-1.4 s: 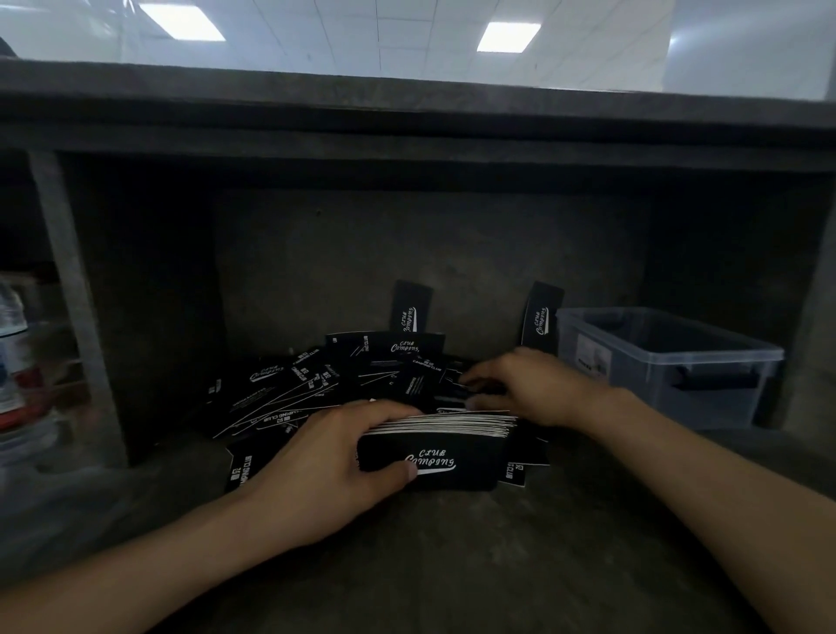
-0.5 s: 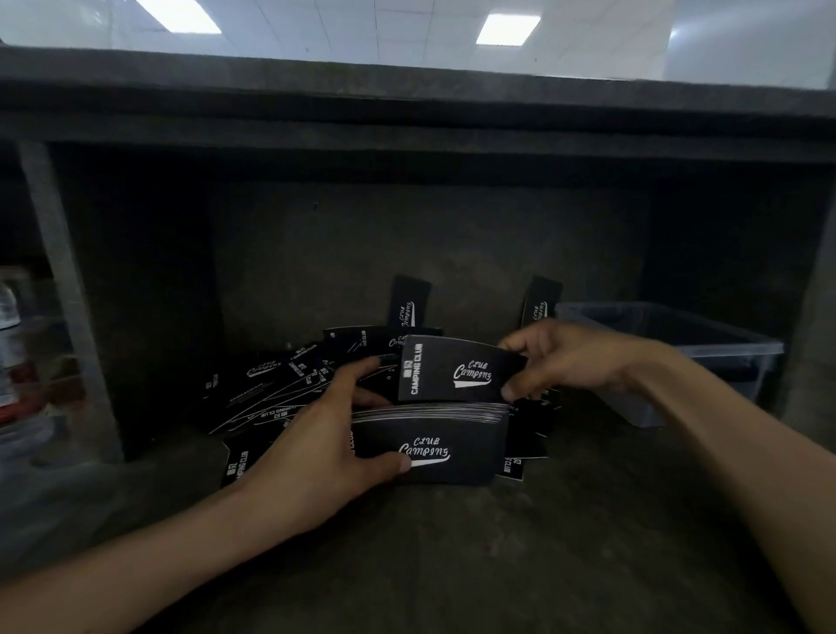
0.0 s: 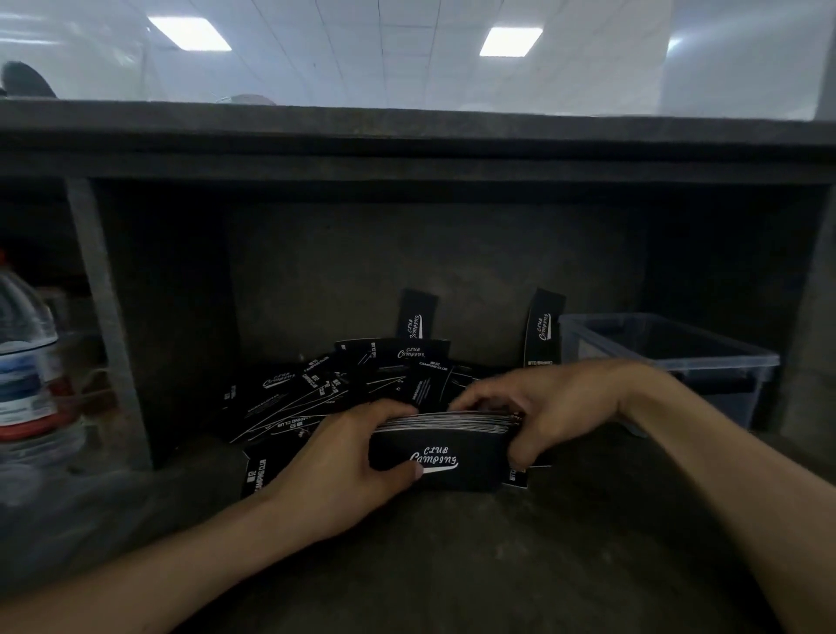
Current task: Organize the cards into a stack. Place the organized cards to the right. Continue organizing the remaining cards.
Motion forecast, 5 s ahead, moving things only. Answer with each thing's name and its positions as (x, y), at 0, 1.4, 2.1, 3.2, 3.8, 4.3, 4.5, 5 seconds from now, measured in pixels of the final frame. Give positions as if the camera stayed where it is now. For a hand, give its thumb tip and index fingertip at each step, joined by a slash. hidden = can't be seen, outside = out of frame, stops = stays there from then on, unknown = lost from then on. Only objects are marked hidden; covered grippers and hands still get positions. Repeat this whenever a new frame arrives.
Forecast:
thick stack of black cards: (441, 451) (720, 459) (733, 459) stops
stack of black cards: hidden hidden hidden (370, 416) (344, 392) (391, 430) (386, 434) (397, 441)
loose pile of black cards: (366, 388) (366, 388) (397, 405) (379, 391) stops
black printed card: hidden hidden hidden (444, 386) (416, 349) hidden hidden hidden
left hand: (422, 467)/(424, 410) (696, 456)/(677, 440) (391, 465)/(371, 387) (363, 425)/(367, 410) (370, 394)/(368, 381) (355, 452)/(372, 411) (360, 459)/(379, 422) (376, 444)/(383, 430)
right hand: (511, 467)/(454, 424) (768, 446)/(755, 418) (434, 459)/(443, 390) (454, 383)/(452, 369) (451, 353)/(446, 338) (444, 418)/(427, 401) (448, 444)/(436, 399) (462, 377)/(463, 320)

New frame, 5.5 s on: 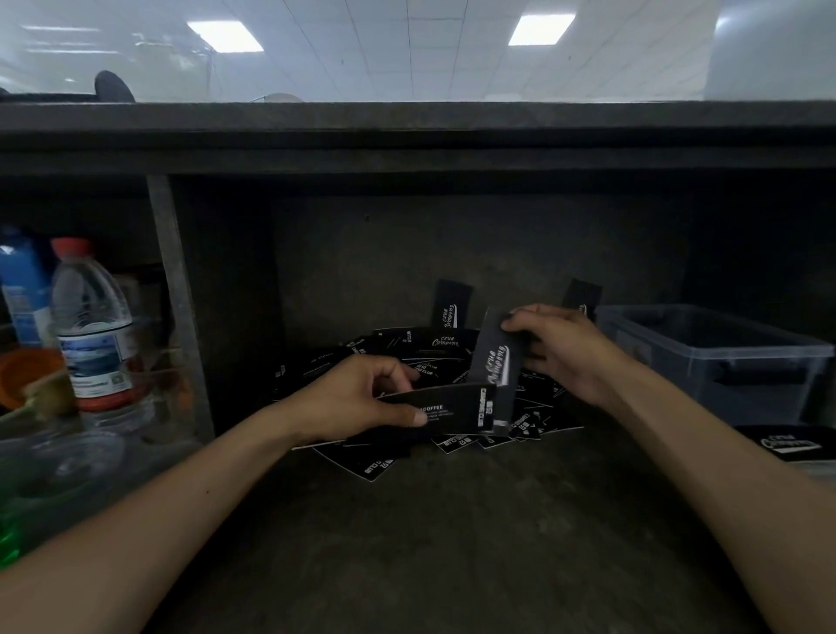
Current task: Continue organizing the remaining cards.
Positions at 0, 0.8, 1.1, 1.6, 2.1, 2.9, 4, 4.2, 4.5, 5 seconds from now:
stack of black cards: (438, 410) (390, 372) (406, 368) (437, 373) (436, 440) (401, 438) (411, 424) (414, 436) (415, 438) (408, 428)
black printed card: (496, 366) (427, 362) hidden hidden hidden hidden hidden hidden hidden hidden
left hand: (424, 422)/(410, 408) (401, 354)/(415, 360) (412, 346)/(427, 370) (392, 372)/(386, 342) (408, 444)/(418, 437) (368, 451)/(383, 442) (374, 422)/(390, 427) (379, 443)/(387, 441) (380, 445)/(386, 442) (379, 441)/(390, 425)
right hand: (499, 327)/(501, 318) (436, 400)/(450, 377) (413, 424)/(421, 386) (479, 378)/(469, 348) (466, 375)/(453, 359) (475, 376)/(475, 287) (476, 402)/(483, 382) (474, 400)/(476, 380) (472, 450)/(474, 398) (511, 308)/(500, 282)

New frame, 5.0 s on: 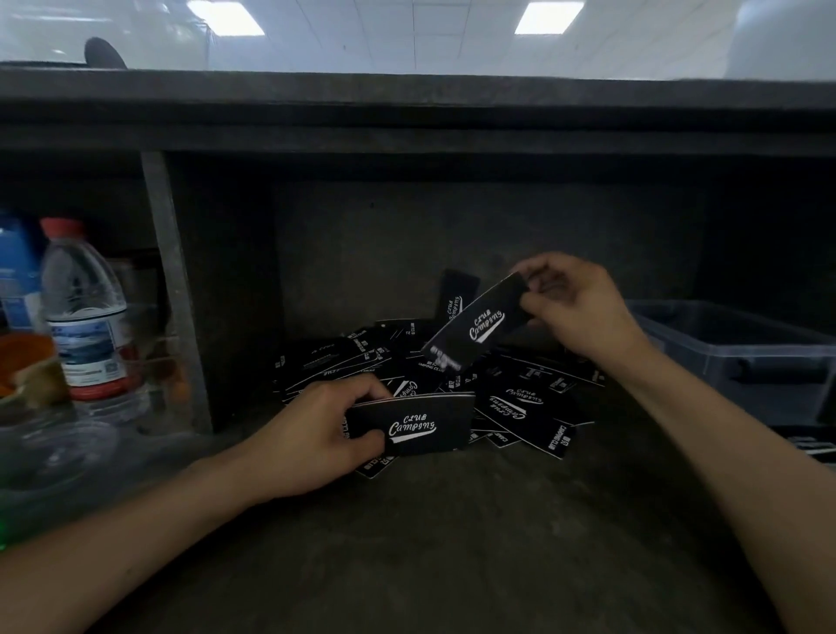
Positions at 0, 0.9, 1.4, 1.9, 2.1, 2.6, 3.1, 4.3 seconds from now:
black printed card: hidden (514, 379) (466, 350) (437, 396) hidden hidden hidden hidden
left hand: (383, 437)/(396, 420) (393, 431)/(414, 390) (391, 433)/(396, 395) (386, 434)/(397, 363) (386, 432)/(402, 399) (394, 437)/(403, 393) (393, 437)/(415, 382) (398, 439)/(403, 416)
right hand: (523, 300)/(512, 273) (506, 379)/(480, 334) (494, 322)/(495, 311) (507, 445)/(481, 422) (506, 403)/(488, 381) (517, 373)/(509, 352) (517, 414)/(503, 383) (499, 337)/(509, 344)

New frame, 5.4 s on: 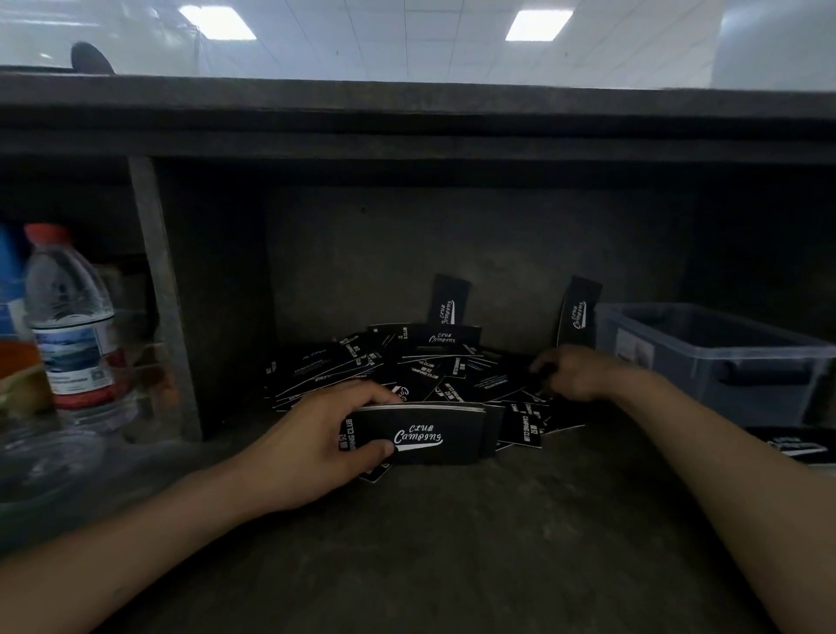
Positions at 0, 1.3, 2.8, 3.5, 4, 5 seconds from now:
black printed card: hidden hidden (536, 340) (463, 403) hidden hidden
left hand: (394, 445)/(405, 407) (395, 449)/(382, 417) (394, 447)/(395, 429) (394, 450)/(399, 377) (396, 451)/(405, 406) (399, 451)/(399, 378)
right hand: (546, 387)/(528, 370) (486, 364)/(483, 368) (541, 345)/(537, 305) (504, 413)/(488, 395) (510, 405)/(485, 371) (466, 396)/(456, 379)

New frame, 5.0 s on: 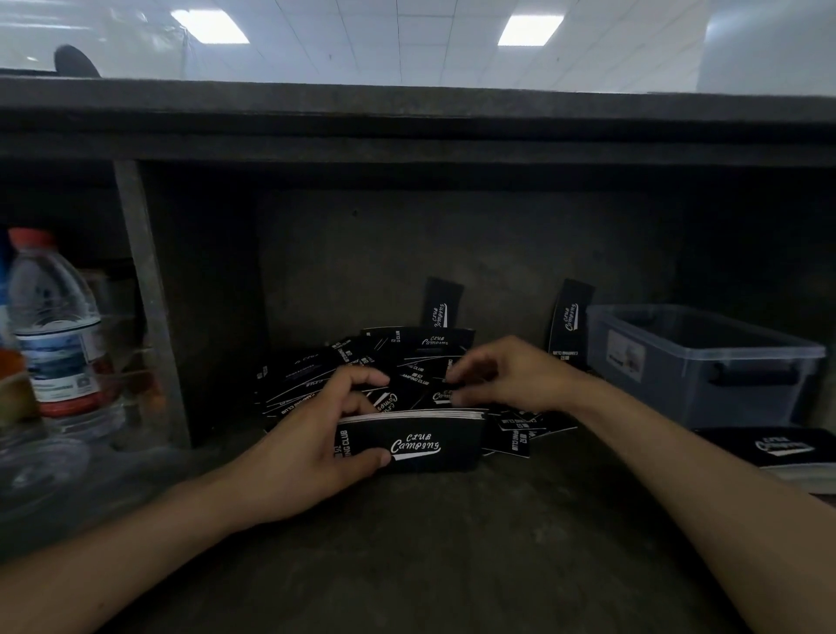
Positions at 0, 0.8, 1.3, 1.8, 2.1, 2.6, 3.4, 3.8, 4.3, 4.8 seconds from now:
black printed card: (441, 396) (472, 413) hidden hidden hidden hidden hidden hidden hidden hidden
black printed card: hidden hidden hidden (504, 393) (518, 363) (458, 361) hidden hidden hidden hidden
black printed card: hidden hidden hidden (561, 425) (561, 425) (561, 425) (542, 417) (469, 350) (451, 397) hidden
left hand: (390, 456)/(390, 382) (390, 457)/(393, 395) (394, 456)/(395, 431) (394, 453)/(409, 413) (394, 455)/(409, 406) (395, 458)/(403, 386) (393, 457)/(406, 406) (391, 459)/(395, 412) (390, 451)/(400, 389) (391, 453)/(384, 415)
right hand: (458, 399)/(448, 382) (462, 407)/(445, 403) (498, 405)/(510, 373) (534, 424)/(503, 380) (519, 393)/(502, 352) (488, 328)/(493, 314) (503, 414)/(502, 386) (486, 336)/(474, 313) (504, 364)/(483, 354) (521, 336)/(514, 329)

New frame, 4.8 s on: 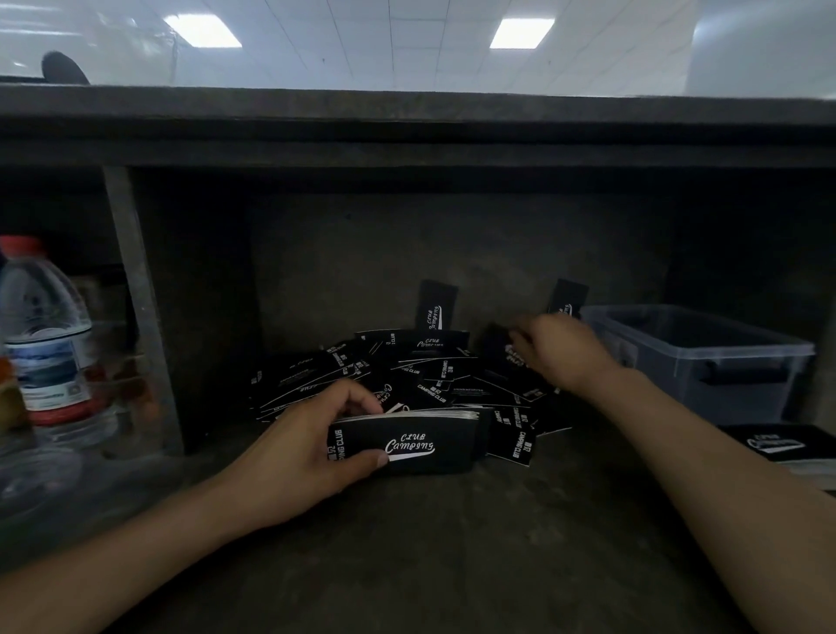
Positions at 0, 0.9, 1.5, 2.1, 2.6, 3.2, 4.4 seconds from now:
black printed card: hidden hidden hidden hidden (544, 380) (504, 378) (460, 408)
left hand: (386, 457)/(379, 418) (382, 455)/(398, 394) (384, 454)/(398, 403) (384, 454)/(399, 407) (385, 456)/(396, 408) (386, 457)/(385, 415) (386, 456)/(378, 381)
right hand: (515, 338)/(508, 331) (505, 367)/(493, 353) (533, 355)/(533, 350) (537, 403)/(529, 381) (537, 357)/(530, 357) (527, 399)/(482, 358) (459, 388)/(444, 395)

